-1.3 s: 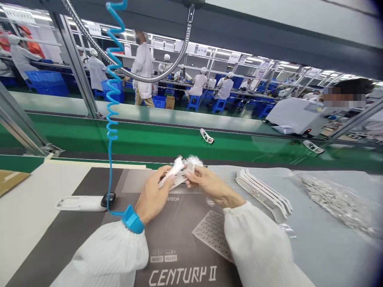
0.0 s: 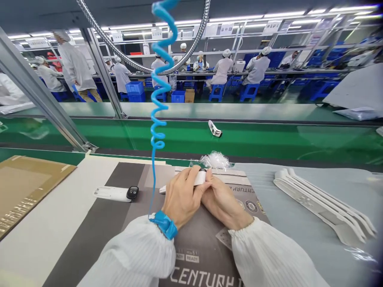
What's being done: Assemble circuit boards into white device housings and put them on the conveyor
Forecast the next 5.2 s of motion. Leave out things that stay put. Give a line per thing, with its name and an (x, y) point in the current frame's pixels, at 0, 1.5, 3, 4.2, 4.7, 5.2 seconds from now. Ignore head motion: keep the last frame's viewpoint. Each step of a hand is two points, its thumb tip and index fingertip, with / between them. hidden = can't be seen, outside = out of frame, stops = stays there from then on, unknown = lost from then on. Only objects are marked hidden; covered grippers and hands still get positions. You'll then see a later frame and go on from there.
white device housing with circuit board: (193, 180) (102, 134) stops
white device housing with circuit board: (214, 128) (203, 133) (180, 165) (178, 161) (204, 173) (218, 178)
left hand: (206, 181)/(202, 167) (199, 137)/(193, 134) (183, 167)/(182, 171) (181, 161)/(182, 158) (197, 178)/(200, 170) (210, 188)/(198, 183)
right hand: (207, 165)/(195, 171) (207, 164)/(201, 167) (231, 156)/(229, 156) (205, 172)/(205, 176) (208, 174)/(201, 168) (226, 158)/(213, 168)

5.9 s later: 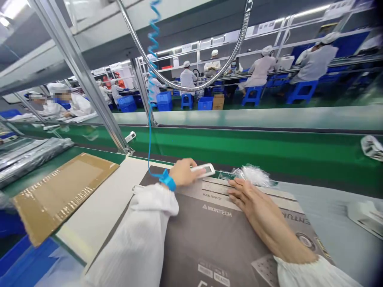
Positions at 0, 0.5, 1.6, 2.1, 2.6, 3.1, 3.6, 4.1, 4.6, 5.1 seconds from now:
white device housing with circuit board: (202, 171) (171, 143) stops
white device housing with circuit board: (138, 190) (138, 190) (221, 187) (207, 186) (207, 189) (207, 190) (208, 187) (225, 184) (238, 194) (231, 193)
white plastic housing cover: hidden hidden hidden hidden outside (378, 236) (359, 238) hidden hidden hidden
left hand: (205, 170)/(198, 170) (177, 155)/(174, 154) (227, 201)/(232, 197) (220, 182)/(216, 182) (226, 183)/(219, 183) (225, 184)/(219, 185) (216, 175)/(219, 182) (228, 191)/(225, 177) (241, 207)/(227, 197) (239, 201)/(235, 182)
right hand: (242, 179)/(234, 180) (234, 183)/(231, 183) (238, 187)/(236, 182) (254, 176)/(251, 180) (379, 216)/(379, 219) (379, 241)/outside (327, 210)/(350, 232) (234, 183)/(225, 178) (256, 176)/(243, 184) (246, 179)/(233, 183)

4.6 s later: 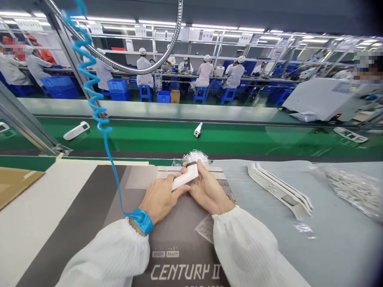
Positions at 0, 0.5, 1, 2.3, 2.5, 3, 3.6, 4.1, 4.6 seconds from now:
white device housing with circuit board: (186, 176) (180, 176) (180, 174) (121, 137) stops
white device housing with circuit board: (198, 130) (198, 130) (198, 130) (206, 174) (189, 186) (175, 178) (176, 172) (166, 174) (169, 178)
left hand: (187, 186)/(178, 181) (186, 182)/(183, 166) (181, 170)/(178, 189) (187, 161)/(185, 155) (182, 171)/(179, 168) (174, 179)/(180, 176) (178, 182)/(183, 174) (172, 176)/(174, 171) (172, 177)/(176, 176)
right hand: (198, 158)/(188, 167) (189, 163)/(180, 168) (190, 166)/(182, 164) (195, 160)/(184, 166) (187, 167)/(187, 162) (187, 172)/(185, 174) (188, 166)/(187, 171) (186, 171)/(185, 173) (184, 174)/(183, 181)

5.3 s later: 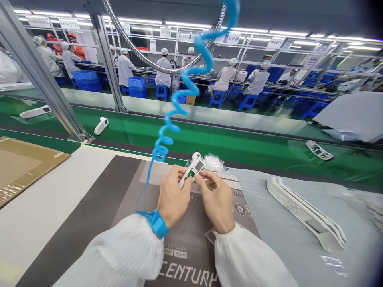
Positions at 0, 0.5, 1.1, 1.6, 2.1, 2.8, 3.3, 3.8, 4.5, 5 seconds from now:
white device housing with circuit board: (191, 169) (190, 171) (191, 170) (190, 171) (199, 171) (190, 176) (182, 173) (185, 177) (168, 163) (171, 161)
left hand: (191, 177)/(190, 174) (185, 182)/(188, 179) (186, 183)/(187, 181) (184, 179)/(186, 176) (188, 181)/(192, 181) (193, 177)/(188, 175) (180, 180)/(180, 176) (181, 183)/(182, 179) (171, 166)/(164, 162) (176, 161)/(173, 163)

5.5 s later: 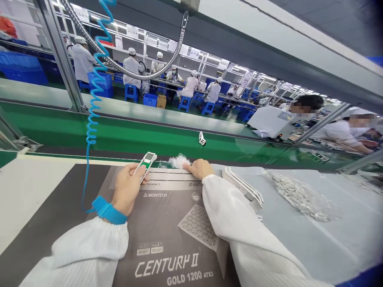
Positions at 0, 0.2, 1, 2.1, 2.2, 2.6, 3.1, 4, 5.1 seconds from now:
white device housing with circuit board: (144, 166) (143, 162) (154, 164) (194, 180) (190, 179) (176, 171) (131, 146) (39, 124) (39, 124)
white device housing with circuit board: (202, 139) (202, 139) (202, 139) (202, 139) (202, 139) (202, 139) (202, 139) (172, 127) (164, 171)
white plastic housing cover: hidden (232, 181) (163, 185) hidden hidden hidden hidden hidden hidden
left hand: (148, 165)/(144, 166) (149, 162)/(146, 163) (151, 162)/(152, 160) (181, 195)/(176, 184) (177, 191)/(172, 184) (173, 180)/(171, 167) (131, 150)/(129, 149) (156, 140)/(153, 138) (159, 180)/(162, 160)
right hand: (184, 165)/(192, 172) (224, 176)/(226, 180) (169, 184)/(168, 175) (187, 167)/(183, 174) (188, 166)/(182, 174) (174, 167)/(161, 170) (172, 167)/(168, 168) (185, 167)/(181, 162) (172, 172)/(171, 168)

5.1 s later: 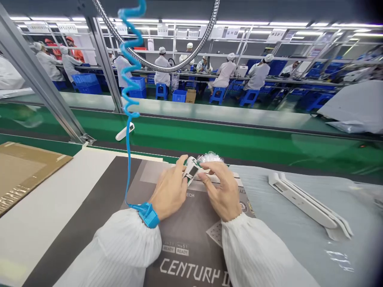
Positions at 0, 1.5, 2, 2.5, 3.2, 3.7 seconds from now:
white device housing with circuit board: (190, 171) (178, 162) (174, 166) (187, 168) (214, 186) (197, 175)
white plastic housing cover: hidden hidden (279, 193) (199, 177) hidden hidden
left hand: (186, 179)/(189, 157) (175, 165)/(174, 167) (177, 164)/(177, 167) (191, 171)/(192, 163) (211, 198)/(202, 184) (202, 179)/(198, 164)
right hand: (201, 172)/(200, 167) (258, 170)/(259, 173) (286, 199)/(284, 204) (208, 168)/(204, 168) (228, 160)/(211, 172) (203, 164)/(191, 168)

